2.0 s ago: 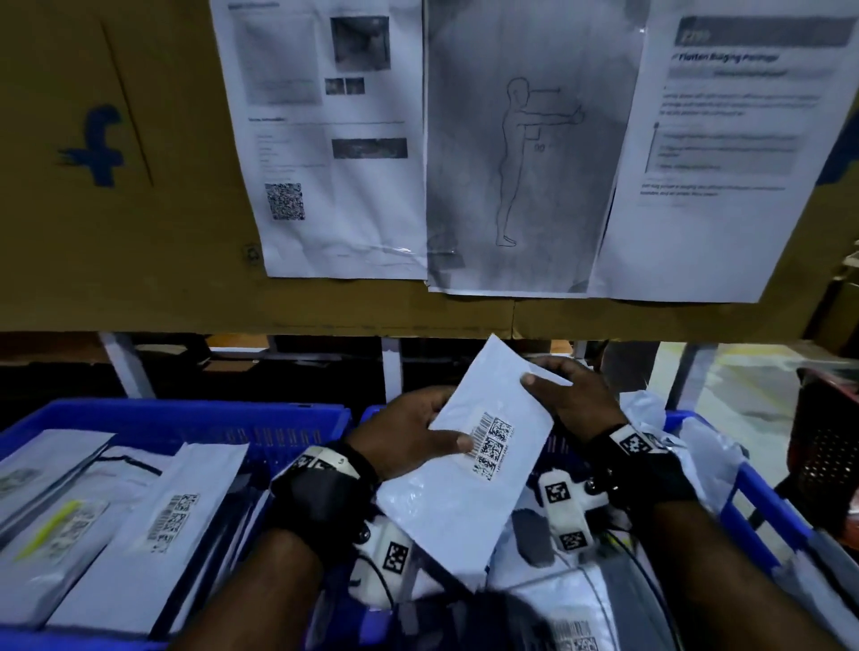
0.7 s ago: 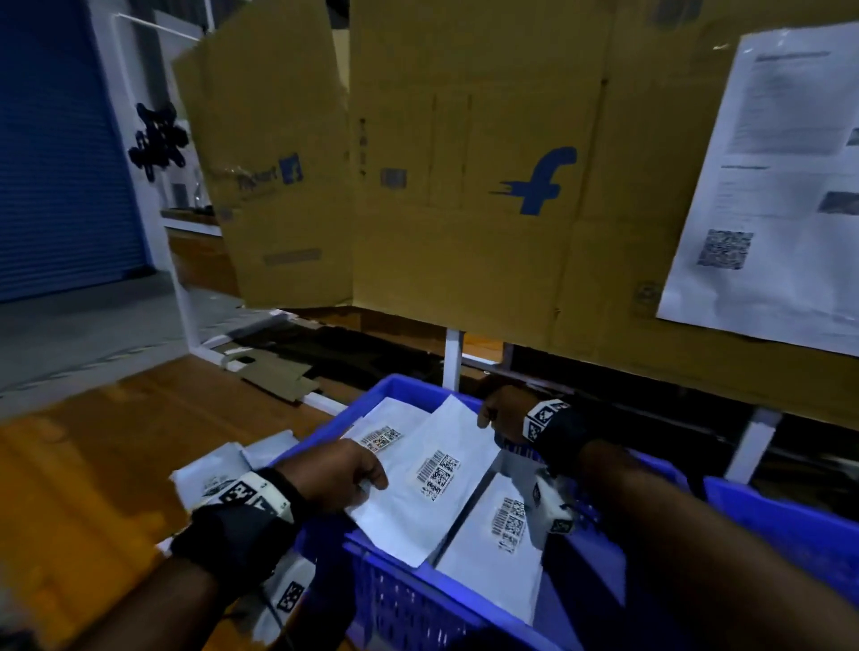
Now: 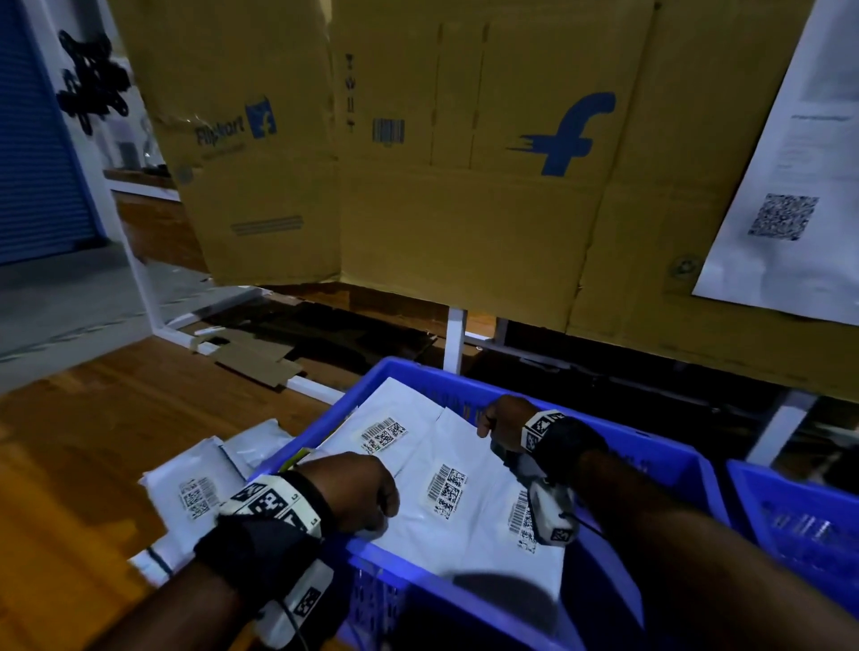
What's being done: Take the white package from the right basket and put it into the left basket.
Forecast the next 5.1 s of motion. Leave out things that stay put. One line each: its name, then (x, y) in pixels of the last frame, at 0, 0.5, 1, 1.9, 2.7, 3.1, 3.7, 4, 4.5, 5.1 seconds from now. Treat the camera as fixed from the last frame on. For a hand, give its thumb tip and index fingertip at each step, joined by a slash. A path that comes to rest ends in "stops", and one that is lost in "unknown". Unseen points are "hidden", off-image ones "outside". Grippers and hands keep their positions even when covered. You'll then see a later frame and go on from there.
flat white package with barcode label: (438, 494) (437, 493) (435, 493) (431, 509) (461, 473) (475, 456) stops
left hand: (370, 518)/(388, 516) (371, 523)/(380, 521) (385, 504)/(378, 506) (397, 478)/(391, 479) (711, 441)/(700, 427) outside outside outside (852, 463)/(838, 463) (836, 450)/(833, 466)
right hand: (501, 428)/(482, 437) (501, 423)/(484, 432) (470, 440)/(468, 432) (429, 484)/(429, 448) (784, 467)/(777, 452) outside outside outside outside outside

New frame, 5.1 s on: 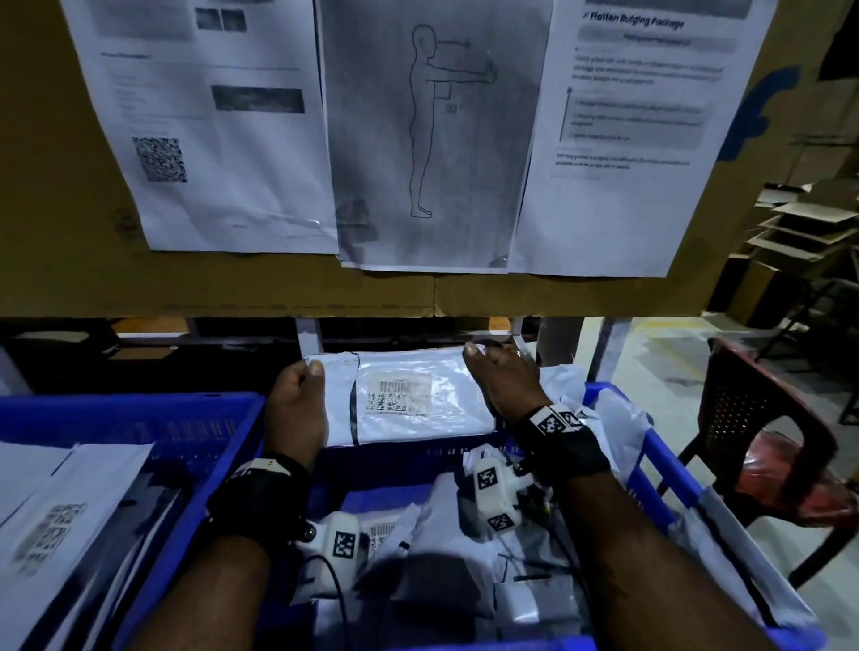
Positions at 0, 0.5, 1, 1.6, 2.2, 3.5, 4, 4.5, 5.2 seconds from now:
white package with black stripe: (400, 397) (402, 379) (379, 354) (369, 343) (391, 414) (11, 534) (24, 542) (36, 549) (40, 548)
left hand: (312, 361)/(324, 375) (321, 355)/(328, 360) (344, 370)/(349, 359) (348, 383)/(351, 382) (360, 388)/(368, 388) outside unknown
right hand: (473, 342)/(480, 381) (478, 335)/(486, 367) (451, 354)/(448, 350) (438, 370)/(436, 362) (455, 343)/(447, 359) (57, 475)/(87, 457) unknown

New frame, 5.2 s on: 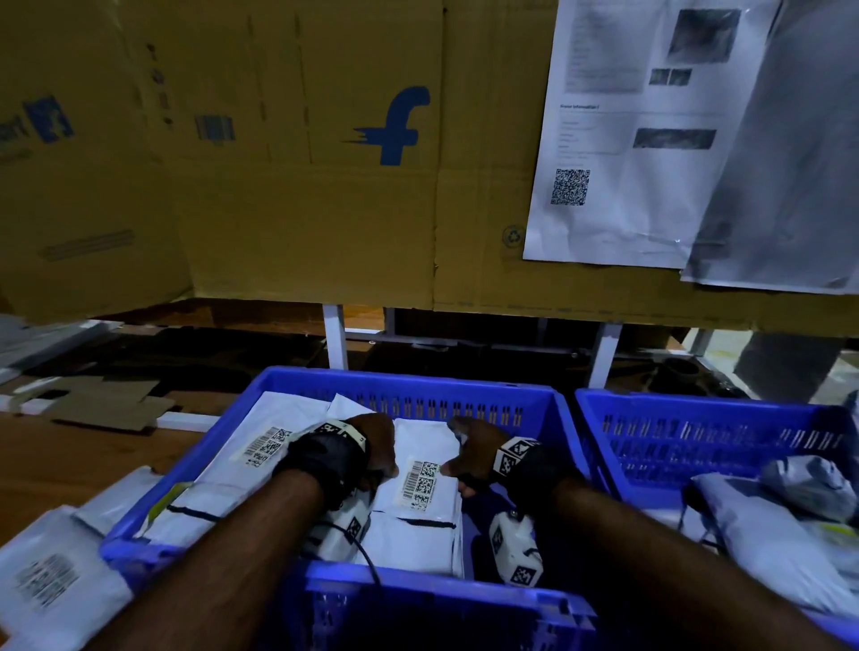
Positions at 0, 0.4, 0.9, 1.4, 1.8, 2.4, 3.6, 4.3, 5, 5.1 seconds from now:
bulging white package with yellow-marked label: (772, 540) (772, 540) (772, 540) (772, 540) (772, 540) (772, 540) (766, 442) (799, 375) (784, 414) (786, 401)
left hand: (395, 473)/(380, 475) (382, 436)/(380, 434) (354, 456)/(338, 458) (358, 444)/(345, 437) (445, 389)/(435, 386) (750, 383)/(738, 383) (734, 438)/(738, 441) (717, 353)/(706, 354) (692, 352)/(690, 352) (683, 331)/(684, 339)
right hand: (444, 470)/(448, 435) (415, 469)/(439, 437) (414, 505)/(407, 441) (407, 486)/(421, 448) (464, 386)/(468, 373) (752, 391)/(749, 383) (758, 399)/(743, 379) (819, 366)/(810, 367) (772, 409)/(772, 408) (772, 398)/(768, 398)

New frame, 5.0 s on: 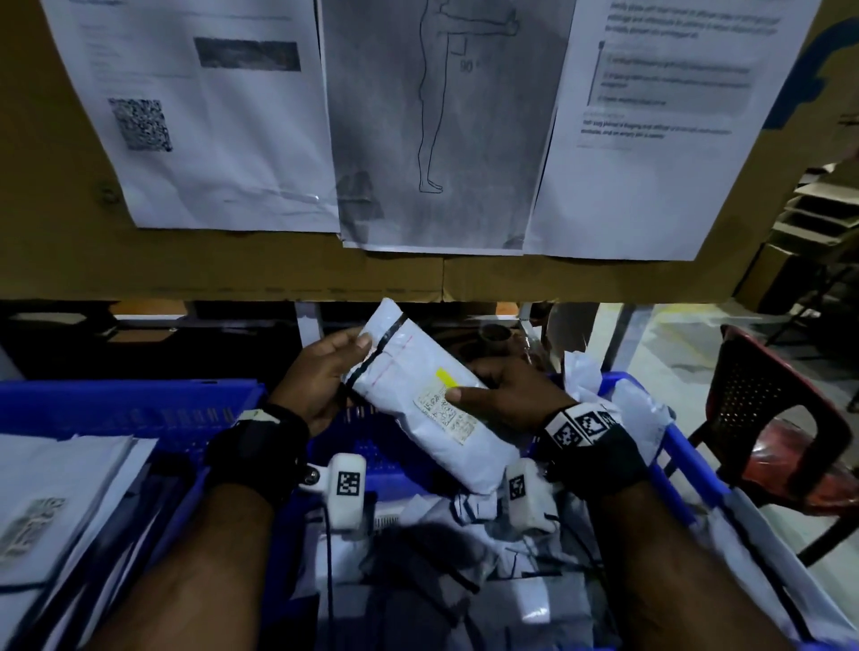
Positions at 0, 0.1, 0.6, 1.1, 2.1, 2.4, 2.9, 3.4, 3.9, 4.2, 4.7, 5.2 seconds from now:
bulging white package with yellow-marked label: (432, 400) (434, 385) (428, 428) (457, 384) (438, 371) (434, 372) (432, 373) (430, 369) (417, 347) (412, 335) (203, 308) outside
left hand: (368, 332)/(381, 330) (345, 309)/(376, 315) (431, 401)/(445, 387) (413, 418)/(416, 387) (360, 319)/(370, 350) (353, 327)/(364, 351) (344, 323)/(356, 349) (339, 319)/(345, 350) (312, 301)/(331, 328) (358, 312)/(341, 301) (137, 334)/(120, 311) outside
right hand: (447, 391)/(453, 389) (449, 378)/(453, 378) (464, 336)/(449, 346) (520, 326)/(511, 332) (507, 331)/(498, 340) (507, 329)/(499, 346) (506, 334)/(497, 345) (504, 330)/(496, 342) (494, 328)/(483, 331) (482, 322)/(471, 309) (314, 304)/(299, 298) outside

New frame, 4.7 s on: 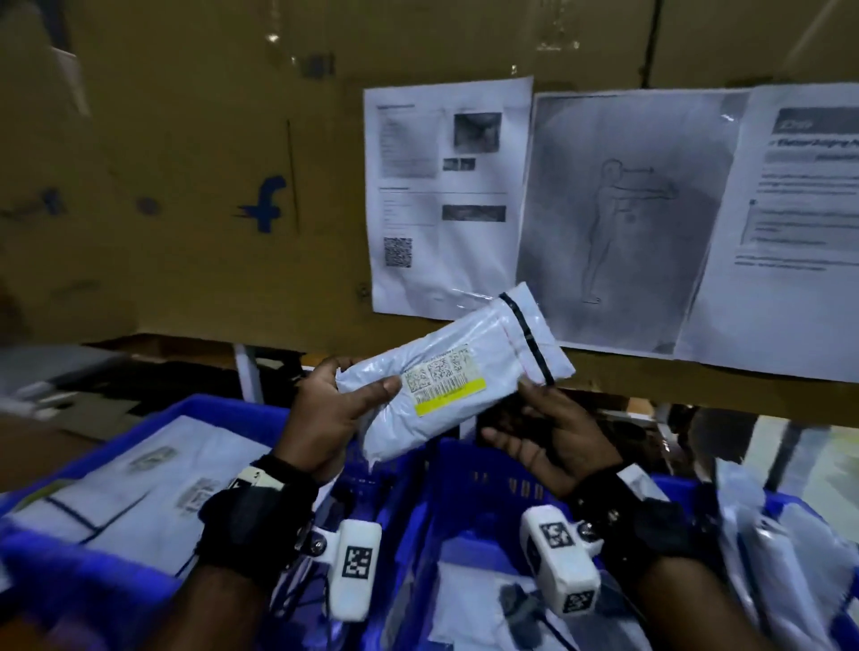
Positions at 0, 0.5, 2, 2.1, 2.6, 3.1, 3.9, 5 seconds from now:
bulging white package with yellow-marked label: (451, 375) (309, 391) (162, 423) (158, 425) (166, 432) (161, 427) (118, 417) (210, 388)
left hand: (401, 385)/(381, 368) (250, 396)/(255, 390) (141, 416)/(147, 421) (137, 419)/(141, 422) (137, 428)/(147, 423) (133, 419)/(146, 395) (73, 421)/(112, 384) (150, 406)/(166, 388)
right hand: (518, 381)/(495, 374) (317, 402)/(313, 379) (206, 403)/(206, 413) (213, 406)/(209, 411) (190, 421)/(188, 424) (192, 413)/(195, 419) (183, 422)/(186, 420) (225, 392)/(227, 383)

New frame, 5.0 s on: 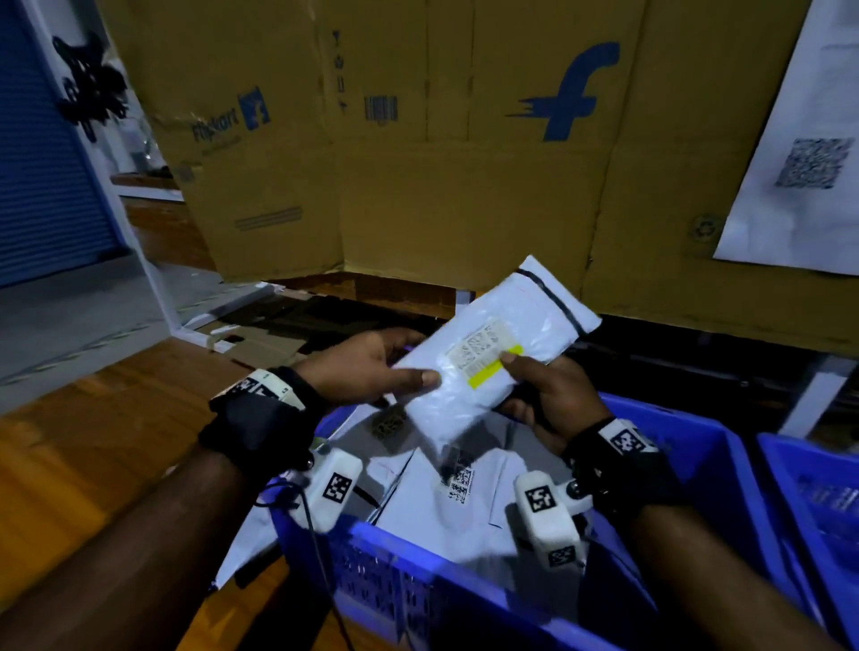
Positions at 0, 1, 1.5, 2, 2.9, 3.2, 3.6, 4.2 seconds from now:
bulging white package with yellow-marked label: (490, 352) (476, 398) (459, 387) (420, 399) (379, 443) (376, 447) (376, 455) (397, 412)
left hand: (443, 374)/(440, 350) (407, 317)/(403, 295) (401, 282)/(385, 273) (415, 365)/(430, 340) (368, 435)/(362, 412) (369, 440)/(367, 410) (351, 443)/(349, 439) (405, 368)/(385, 379)
right hand: (501, 357)/(492, 345) (569, 331)/(530, 347) (495, 395)/(489, 384) (453, 376)/(450, 379) (395, 423)/(427, 446) (374, 434)/(384, 402) (357, 480)/(355, 413) (419, 386)/(430, 353)

